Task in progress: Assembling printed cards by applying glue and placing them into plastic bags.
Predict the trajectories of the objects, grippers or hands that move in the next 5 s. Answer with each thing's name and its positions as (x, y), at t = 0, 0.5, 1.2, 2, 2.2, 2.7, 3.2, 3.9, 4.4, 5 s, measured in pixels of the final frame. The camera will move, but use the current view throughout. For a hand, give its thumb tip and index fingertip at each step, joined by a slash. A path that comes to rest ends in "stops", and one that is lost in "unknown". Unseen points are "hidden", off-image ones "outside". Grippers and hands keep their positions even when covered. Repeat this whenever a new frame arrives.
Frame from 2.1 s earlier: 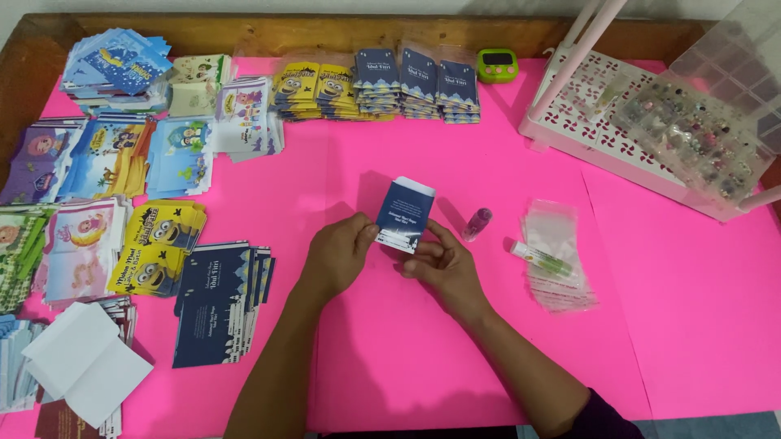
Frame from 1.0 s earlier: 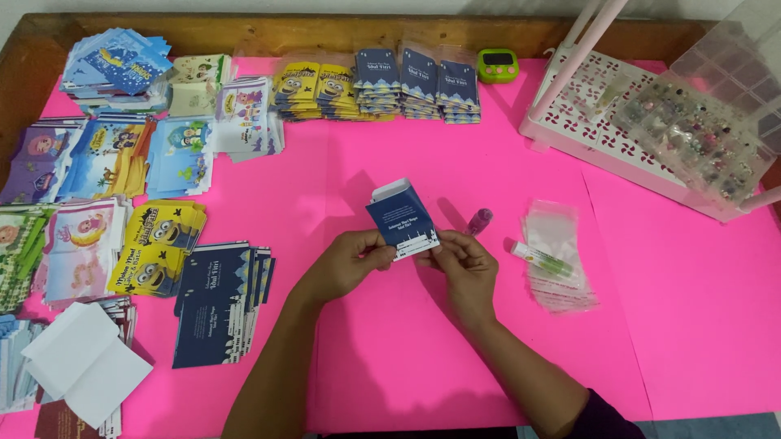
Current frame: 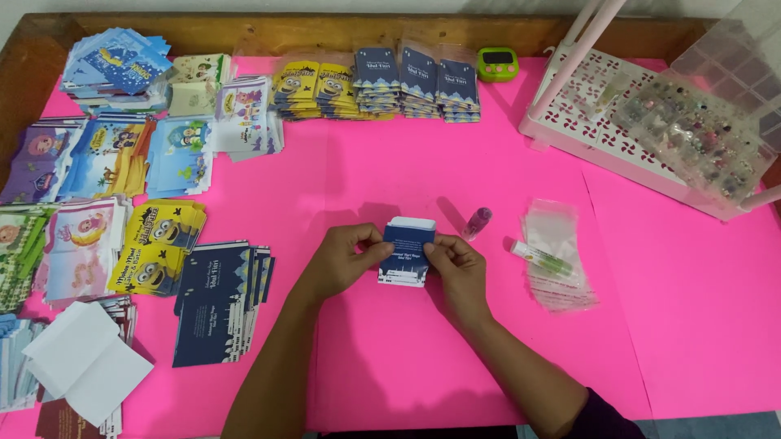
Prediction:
bunch of folded navy envelopes: (406, 251) (407, 256) (416, 224) (413, 218) (416, 223) (411, 235) (404, 245) (409, 243) (409, 228) (418, 220)
left hand: (393, 248)/(385, 259) (394, 246)/(393, 248) (388, 243)/(386, 215) (409, 250)/(418, 241) (418, 257)/(423, 250) (393, 229)/(395, 238) (377, 223)/(383, 223) (383, 222)/(387, 224) (386, 224)/(388, 231) (399, 237)/(391, 254)
right hand: (422, 243)/(422, 240) (433, 241)/(434, 247) (431, 241)/(445, 227) (428, 245)/(427, 235) (427, 245)/(427, 238) (425, 236)/(424, 231) (418, 240)/(415, 237) (431, 238)/(427, 235) (417, 246)/(421, 236) (434, 233)/(429, 233)

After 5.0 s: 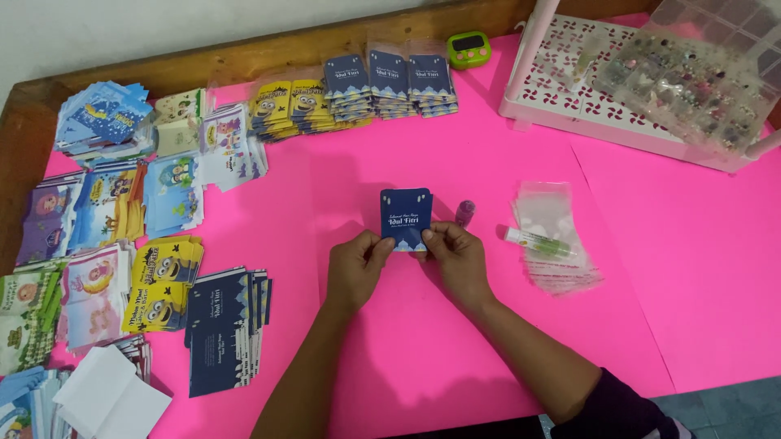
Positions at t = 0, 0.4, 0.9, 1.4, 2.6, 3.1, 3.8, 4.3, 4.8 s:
bunch of folded navy envelopes: (405, 219) (399, 227) (384, 244) (375, 239) (382, 241) (374, 238) (371, 284) (379, 293) (383, 294)
clear plastic bag: (544, 222) (544, 222) (544, 222) (539, 219) (615, 165) (408, 268) (384, 270) (373, 291) (400, 317)
left hand: (389, 239)/(384, 257) (380, 236)/(377, 249) (357, 226)/(360, 238) (355, 226)/(355, 234) (363, 224)/(365, 229) (362, 231)/(371, 230) (382, 262)/(371, 264) (397, 283)/(390, 276) (404, 291)/(388, 282)
right hand: (423, 231)/(418, 231) (419, 236)/(417, 236) (409, 252)/(409, 250) (548, 195)/(565, 177) (607, 171)/(638, 152) (418, 274)/(411, 269) (480, 226)/(414, 256) (392, 262)/(402, 283) (387, 283)/(404, 279)

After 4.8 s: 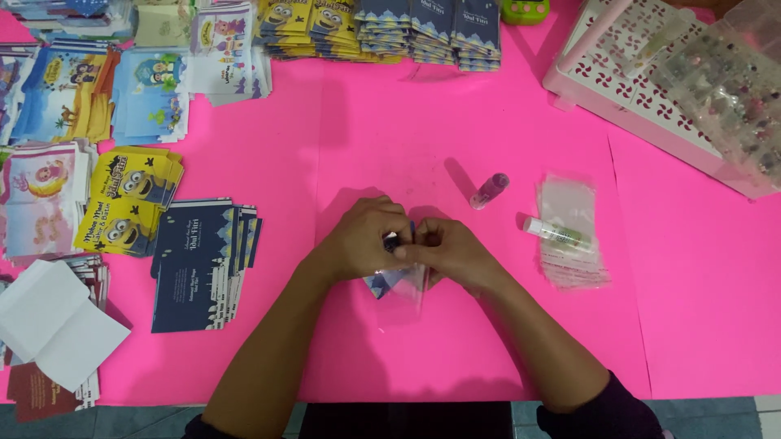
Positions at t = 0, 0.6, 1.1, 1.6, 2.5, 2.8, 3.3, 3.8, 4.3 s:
bunch of folded navy envelopes: (389, 261) (396, 218) (384, 184) (384, 173) (393, 194) (374, 179) (381, 182) (399, 200) (396, 199)
clear plastic bag: (400, 287) (422, 255) (425, 242) (416, 238) (418, 238) (418, 247) (417, 249) (422, 245) (400, 254)
left hand: (413, 262)/(398, 249) (383, 205)/(396, 199) (367, 191)/(356, 164) (366, 180)/(359, 168) (377, 202)/(381, 178) (362, 190)/(360, 167) (365, 192)/(365, 165) (396, 214)/(395, 208) (402, 214)/(406, 206)
right hand: (397, 250)/(412, 248) (409, 243)/(407, 237) (416, 236)/(419, 215) (410, 213)/(428, 188) (412, 218)/(422, 201) (410, 222)/(420, 199) (412, 223)/(428, 194) (415, 227)/(428, 194) (406, 239)/(392, 209)

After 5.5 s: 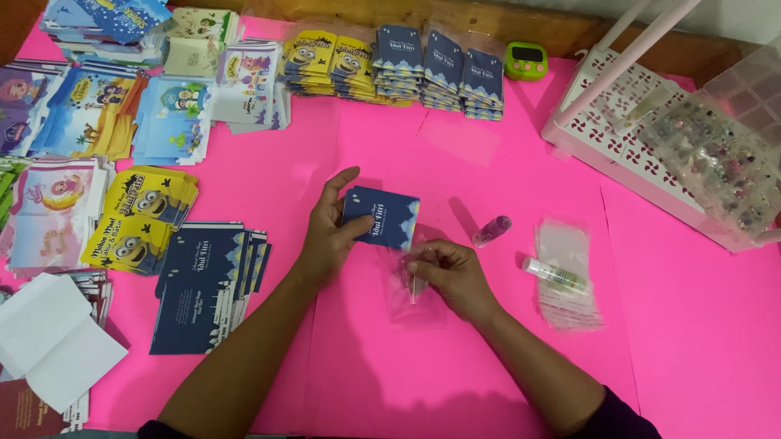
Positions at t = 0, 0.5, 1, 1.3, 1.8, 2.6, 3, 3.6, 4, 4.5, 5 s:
bunch of folded navy envelopes: (379, 218) (390, 237) (385, 244) (389, 252) (415, 242) (419, 277) (417, 287) (426, 305) (417, 271) (415, 251) (372, 196)
clear plastic bag: (415, 287) (421, 293) (421, 297) (419, 301) (419, 290) (423, 291) (418, 290) (425, 296) (416, 262) (413, 240) (369, 184)
left hand: (371, 223)/(357, 175) (380, 241)/(386, 196) (371, 245)/(391, 208) (376, 250)/(400, 215) (383, 228)/(391, 208) (401, 253)/(404, 243) (407, 265)/(410, 253) (413, 281)/(410, 268) (399, 246)/(400, 238) (386, 228)/(379, 192) (348, 202)/(340, 190)
right hand: (407, 265)/(409, 252) (412, 258)/(414, 259) (407, 267)/(407, 258) (406, 272)/(406, 266) (415, 255)/(416, 248) (423, 255)/(426, 232) (425, 248)/(426, 246) (427, 245)/(428, 245) (437, 241)/(429, 232) (424, 251)/(425, 239) (405, 251)/(412, 221)

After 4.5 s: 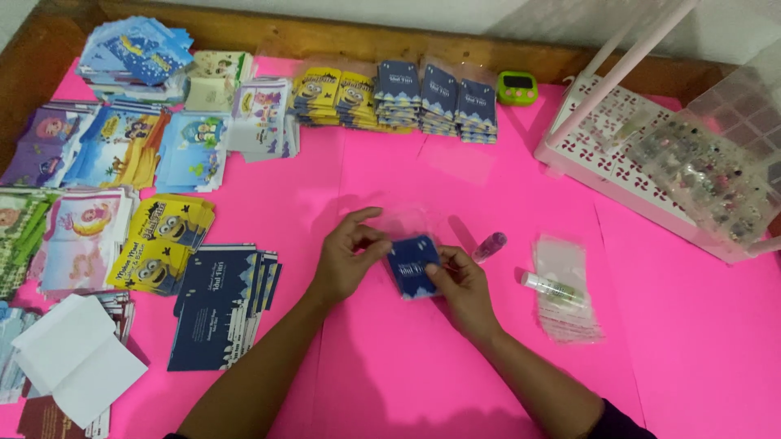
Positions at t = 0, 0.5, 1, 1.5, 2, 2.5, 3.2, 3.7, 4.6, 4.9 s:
bunch of folded navy envelopes: (416, 267) (374, 215) (383, 170) (391, 127) (399, 84) stops
clear plastic bag: (414, 256) (372, 204) (381, 161) (391, 120) (400, 80) stops
unfolded navy card with white back: (212, 310) (212, 310) (212, 310) (212, 310) (212, 310) (212, 310) (228, 314) (213, 315) (281, 265) (326, 263)
left hand: (387, 245)/(381, 211) (351, 222)/(344, 210) (403, 73)/(399, 21) (431, 65)/(410, 21) (306, 214)/(295, 193) (245, 309)/(217, 275) (245, 312)/(189, 274) (168, 294)/(161, 291) (243, 245)/(237, 243) (320, 223)/(318, 220)
right hand: (424, 266)/(425, 255) (407, 267)/(413, 238) (404, 283)/(399, 270) (412, 283)/(405, 285) (410, 288)/(404, 276) (415, 291)/(409, 282) (411, 292)/(406, 284) (410, 293)/(406, 283) (414, 292)/(408, 273) (415, 288)/(411, 264)

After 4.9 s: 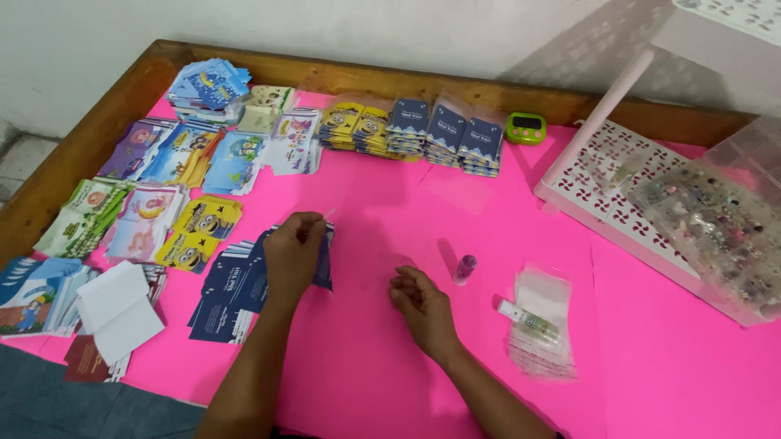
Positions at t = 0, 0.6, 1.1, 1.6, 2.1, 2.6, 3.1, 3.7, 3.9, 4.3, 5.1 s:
purple glue stick: (465, 270) (465, 270) (468, 265) (468, 244) (472, 248) (450, 251) (440, 256) (429, 278) (427, 279) (414, 281) (398, 286)
unfolded navy card with white back: (311, 254) (372, 219) (403, 257) (408, 256) stops
left hand: (320, 225)/(318, 221) (368, 248)/(362, 232) (386, 259)/(387, 250) (373, 253)/(392, 253) (394, 270)/(399, 253) (396, 271)/(399, 253) (395, 271)/(400, 252) (396, 271)/(400, 253) (395, 268)/(400, 254) stops
right hand: (396, 294)/(396, 272) (417, 293)/(431, 293) (451, 274)/(477, 238) (471, 261)/(475, 232) (463, 254)/(497, 236) (445, 263)/(462, 237) (438, 264)/(445, 239) (425, 292)/(428, 267) (422, 294)/(427, 268) (413, 292)/(426, 270) (399, 294)/(395, 269)

